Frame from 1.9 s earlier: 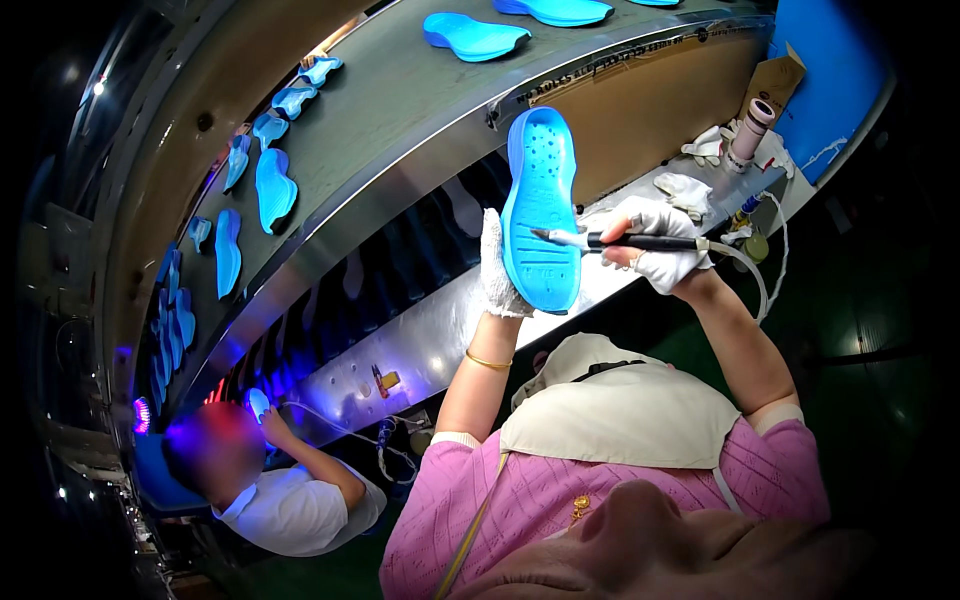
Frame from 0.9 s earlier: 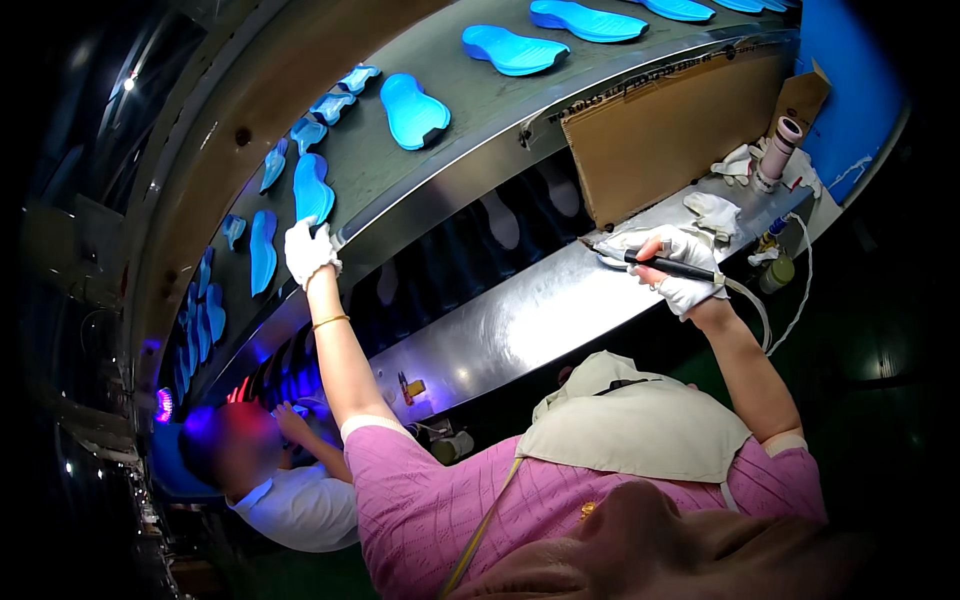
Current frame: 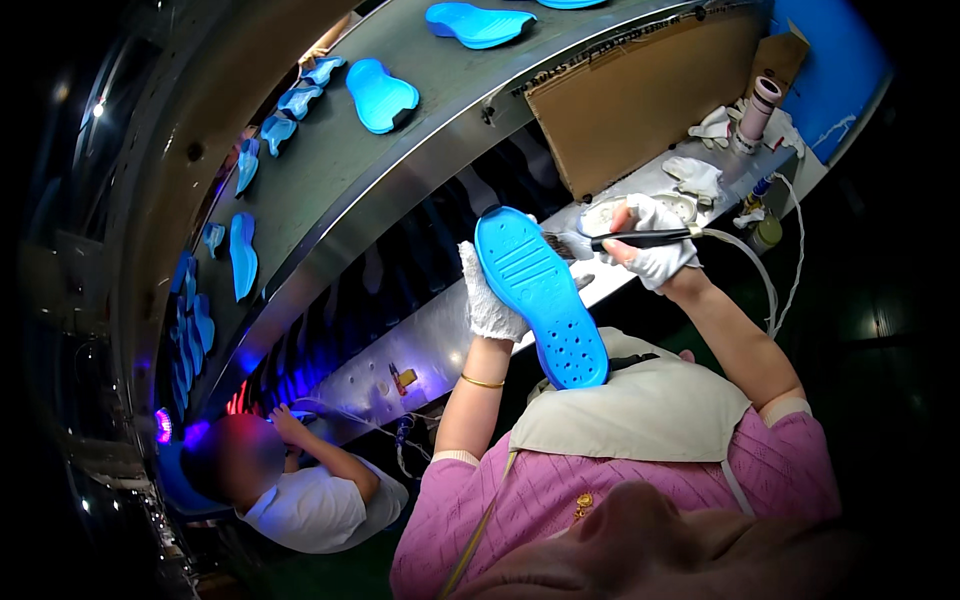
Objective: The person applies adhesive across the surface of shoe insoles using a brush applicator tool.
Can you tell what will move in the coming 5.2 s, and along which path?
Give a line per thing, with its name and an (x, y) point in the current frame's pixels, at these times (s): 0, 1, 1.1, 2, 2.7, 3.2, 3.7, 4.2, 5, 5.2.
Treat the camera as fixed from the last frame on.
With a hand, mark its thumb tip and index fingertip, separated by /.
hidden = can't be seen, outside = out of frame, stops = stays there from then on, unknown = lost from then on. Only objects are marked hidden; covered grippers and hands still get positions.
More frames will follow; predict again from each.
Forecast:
black brush applicator with hose: (618, 240) (584, 262) (579, 294) (602, 274) (606, 277) (601, 278) (605, 285) (634, 240) (628, 260) (604, 281)
blue shoe sole: (543, 297) (552, 291) (550, 293) (510, 245) (482, 236) (533, 229) (546, 243) (494, 210) (589, 275) (580, 270)
left hand: (455, 243)/(526, 217) (477, 225)/(553, 204) (477, 224)/(557, 207) (441, 250)/(517, 186) (412, 259)/(482, 171) (468, 200)/(559, 169) (530, 169)/(569, 191) (408, 195)/(496, 157) (521, 233)/(570, 217) (514, 224)/(563, 205)
right hand: (605, 247)/(613, 233) (578, 277)/(581, 265) (575, 298)/(575, 292) (588, 283)/(584, 274) (602, 285)/(605, 276) (592, 300)/(592, 289) (593, 309)/(594, 304) (624, 262)/(628, 251) (605, 266)/(612, 252) (594, 279)/(596, 272)

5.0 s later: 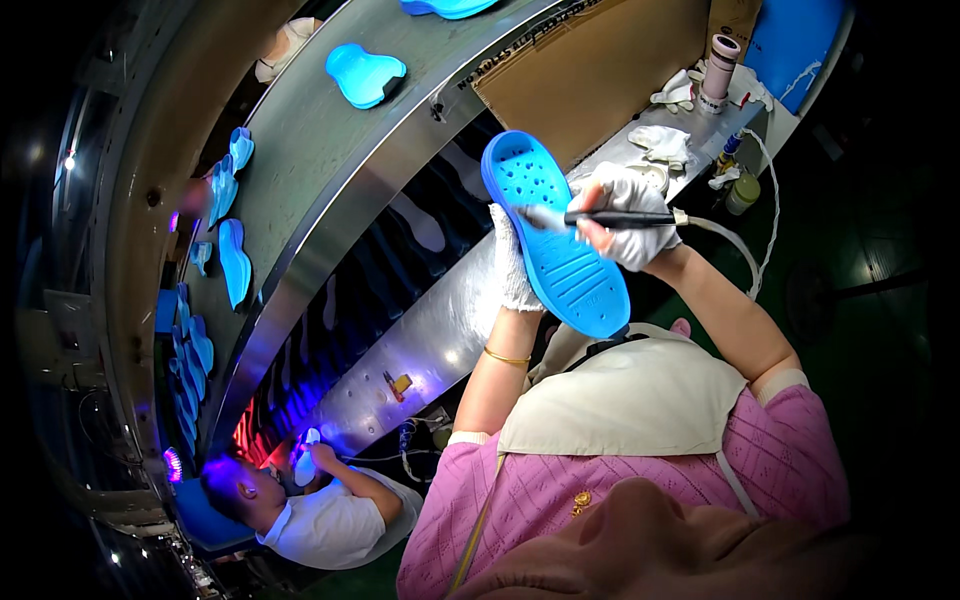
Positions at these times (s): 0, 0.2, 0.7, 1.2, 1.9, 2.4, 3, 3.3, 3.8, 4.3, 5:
black brush applicator with hose: (597, 219) (575, 243) (578, 253) (595, 217) (569, 264) (571, 289) (546, 277) (551, 254) (600, 221) (546, 280) (567, 166)
blue shoe sole: (555, 235) (544, 230) (511, 223) (521, 207) (473, 178) (470, 179) (532, 201) (537, 211) (531, 219) (492, 194) (503, 221)
left hand: (491, 211)/(539, 191) (483, 204)/(530, 180) (443, 205)/(504, 173) (454, 229)/(521, 181) (417, 219)/(470, 158) (411, 204)/(480, 155) (478, 174)/(507, 185) (497, 184)/(522, 196) (482, 183)/(515, 198) (438, 208)/(502, 179) (444, 230)/(515, 205)
right hand: (574, 229)/(579, 213) (566, 243)/(566, 235) (564, 269)/(564, 257) (577, 220)/(577, 215) (559, 276)/(558, 268) (558, 303)/(558, 295) (547, 294)/(542, 285) (552, 280)/(547, 273) (590, 248)/(585, 240) (530, 293)/(532, 286) (553, 171)/(554, 166)

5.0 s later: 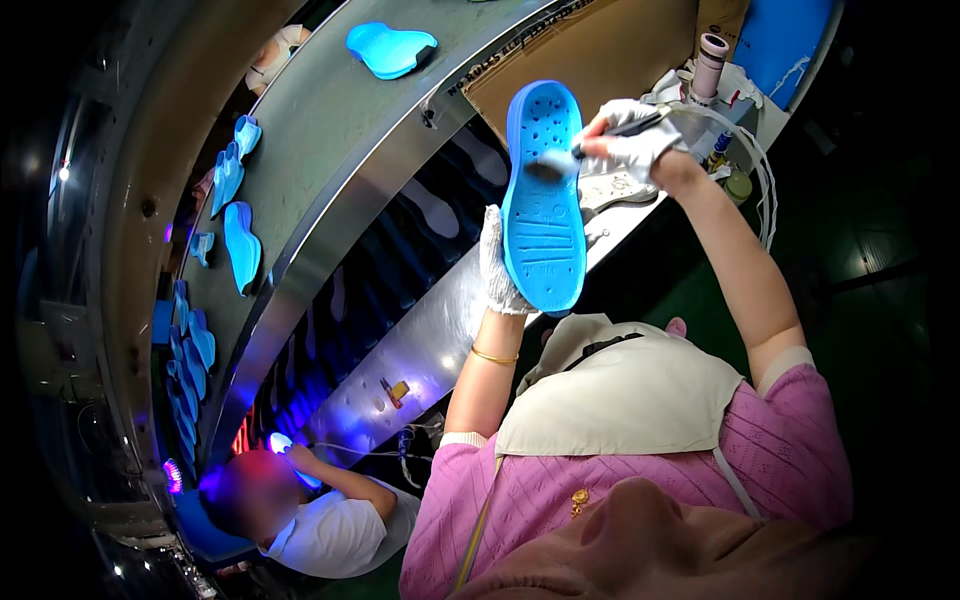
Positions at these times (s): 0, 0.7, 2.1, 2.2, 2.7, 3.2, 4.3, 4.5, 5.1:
black brush applicator with hose: (600, 144) (600, 196) (566, 224) (567, 228) (579, 220) (543, 237) (567, 295) (558, 301) (562, 294)
blue shoe sole: (543, 198) (507, 196) (315, 139) stops
blue shoe sole: (242, 244) (242, 244) (294, 317) (363, 337) (516, 285) (540, 275) (489, 258) (449, 262) (413, 247)
left hand: (485, 209)/(551, 186) (452, 210)/(512, 190) (182, 360)/(201, 345) (210, 318)/(243, 313) (429, 241)/(503, 202) (454, 253)/(506, 206) (430, 273)/(498, 215) (394, 290)/(459, 203) (365, 294)/(440, 193)
right hand: (588, 149)/(588, 145) (593, 199)/(591, 194) (560, 240)/(558, 227) (558, 245)/(556, 233) (567, 229)/(573, 213) (532, 238)/(533, 218) (559, 308)/(558, 297) (550, 313)/(549, 304) (555, 316)/(557, 299)

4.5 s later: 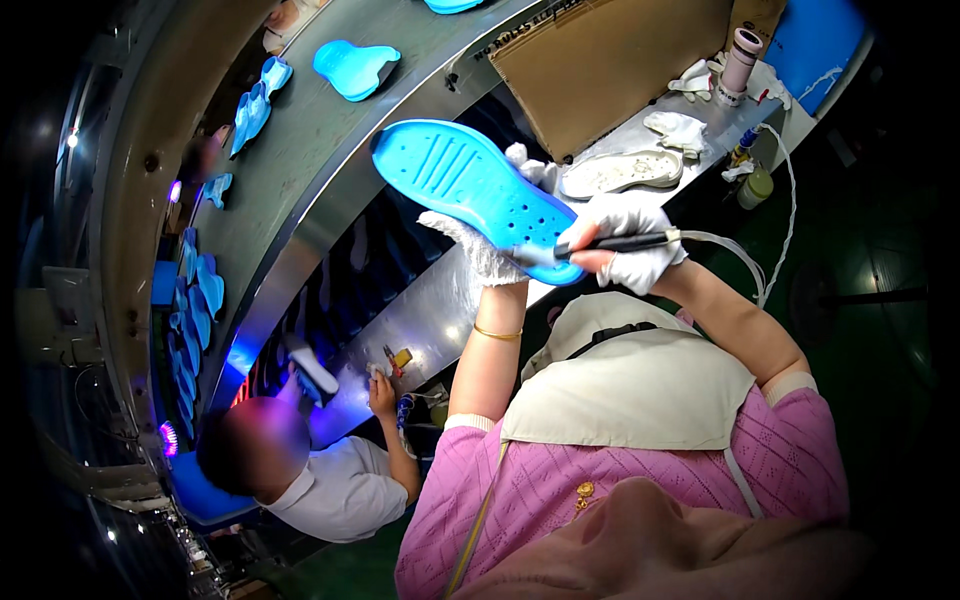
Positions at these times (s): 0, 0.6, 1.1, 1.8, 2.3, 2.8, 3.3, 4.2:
black brush applicator with hose: (586, 247) (589, 242) (588, 242) (579, 216) (605, 179) (580, 178) (572, 238) (595, 209)
blue shoe sole: (480, 198) (451, 175) (521, 156) (520, 184) (441, 195) (563, 232) (532, 217) (517, 184)
left hand: (416, 226)/(491, 146) (387, 225)/(475, 132) (459, 152)/(533, 130) (495, 134)/(527, 149) (387, 178)/(455, 147) (503, 201)/(552, 188) (463, 194)/(522, 166) (447, 212)/(518, 159)
right hand: (577, 259)/(577, 250) (581, 264)/(583, 247) (578, 267)/(574, 256) (573, 238)/(572, 233) (595, 199)/(600, 182) (568, 182)/(572, 171) (561, 242)/(557, 227) (575, 219)/(578, 213)

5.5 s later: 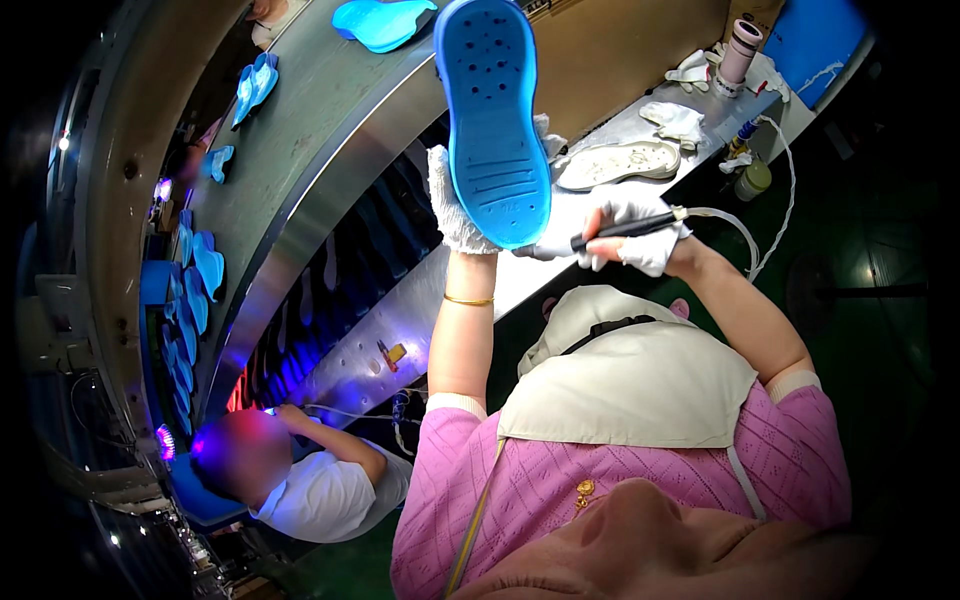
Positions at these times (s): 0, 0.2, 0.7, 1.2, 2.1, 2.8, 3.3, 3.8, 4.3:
black brush applicator with hose: (602, 235) (581, 216) (596, 222) (591, 198) (563, 249) (599, 122) (578, 219) (591, 191) (600, 191)
blue shoe sole: (494, 123) (519, 119) (548, 134) (570, 160) (526, 147) (544, 180) (522, 184) (516, 182) (495, 193)
left hand: (429, 149)/(508, 109) (448, 135)/(532, 107) (483, 123)/(524, 129) (534, 132)/(556, 148) (467, 158)/(533, 128) (475, 183)/(560, 173) (453, 189)/(525, 175) (449, 194)/(520, 177) (426, 206)/(498, 182)
right hand: (586, 255)/(588, 242) (575, 232)/(581, 222) (589, 252)/(585, 237) (594, 218)/(585, 212) (559, 248)/(563, 242) (583, 124)/(590, 121) (567, 232)/(574, 214) (589, 209)/(590, 203) (593, 211)/(603, 195)

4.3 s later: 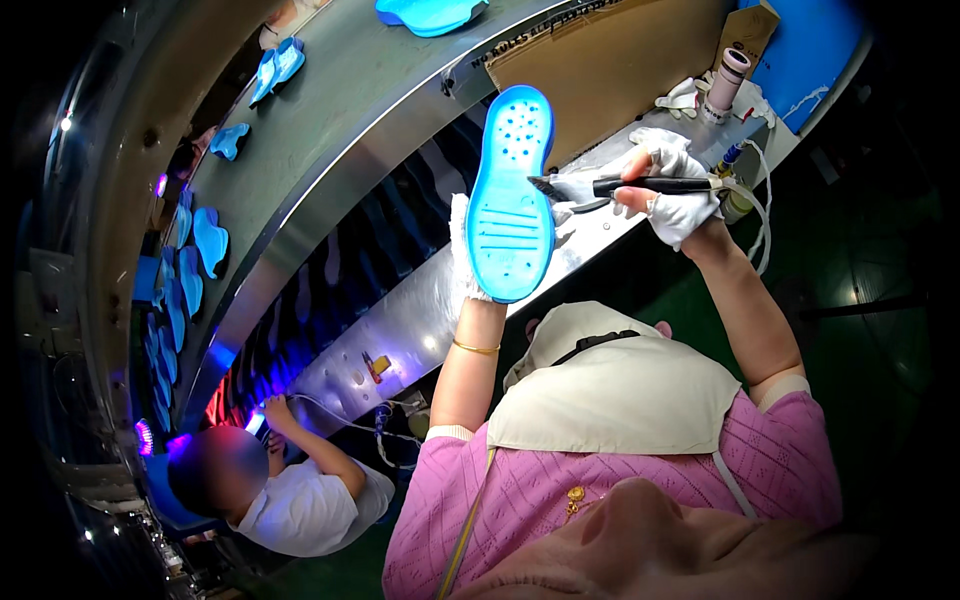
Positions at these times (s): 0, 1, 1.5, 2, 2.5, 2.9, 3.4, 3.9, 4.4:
black brush applicator with hose: (619, 186) (588, 228) (605, 194) (622, 193) (575, 192) (586, 193) (586, 196) (553, 195) (545, 259)
blue shoe sole: (510, 195) (522, 204) (520, 196) (353, 77) stops
blue shoe sole: (210, 240) (210, 240) (210, 240) (210, 240) (215, 237) (229, 240) (481, 303) (532, 251) (540, 289)
left hand: (453, 198)/(520, 180) (462, 198)/(528, 187) (455, 184)/(524, 175) (333, 114)/(386, 83) (241, 251)/(226, 244) (194, 276)/(207, 262) (399, 226)/(462, 204) (468, 238)/(503, 207) (481, 268)/(509, 242)
right hand: (613, 203)/(621, 189) (573, 245)/(575, 231) (603, 204)/(611, 195) (629, 195)/(633, 176) (566, 203)/(567, 187) (583, 198)/(581, 183) (585, 193)/(580, 182) (543, 202)/(551, 189) (540, 269)/(545, 255)

